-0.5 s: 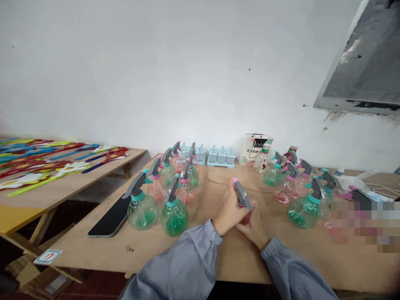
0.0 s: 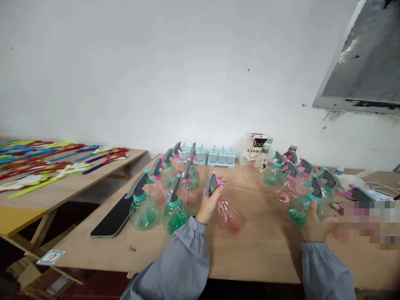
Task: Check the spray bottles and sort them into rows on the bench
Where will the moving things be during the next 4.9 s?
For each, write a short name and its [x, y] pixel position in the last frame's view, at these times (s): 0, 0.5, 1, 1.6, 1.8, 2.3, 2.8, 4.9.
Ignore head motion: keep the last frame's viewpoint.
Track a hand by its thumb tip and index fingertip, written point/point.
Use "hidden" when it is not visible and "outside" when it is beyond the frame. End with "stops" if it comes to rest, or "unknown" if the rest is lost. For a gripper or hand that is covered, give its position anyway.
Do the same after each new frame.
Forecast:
pink spray bottle: [229, 214] [228, 223] [227, 227] [227, 219] [228, 219] [222, 206] [226, 199] [210, 169]
green spray bottle: [287, 204] [273, 199] [261, 196] [261, 197] [261, 198] [261, 198] [262, 198] [236, 220]
left hand: [225, 184]/[222, 177] [225, 186]/[224, 188] [230, 190]/[229, 189] [224, 186]/[223, 189] [224, 186]/[223, 185] [229, 189]/[219, 174] [231, 207]/[221, 185] [227, 182]/[232, 179]

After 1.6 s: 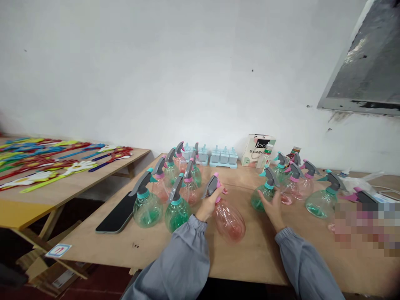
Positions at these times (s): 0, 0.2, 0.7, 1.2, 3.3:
pink spray bottle: [229, 219] [229, 219] [224, 207] [228, 200] [212, 169]
green spray bottle: [263, 198] [263, 199] [264, 200] [264, 199] [238, 220]
left hand: [226, 186]/[225, 190] [226, 186]/[225, 185] [231, 189]/[221, 174] [233, 207]/[223, 186] [229, 182]/[234, 180]

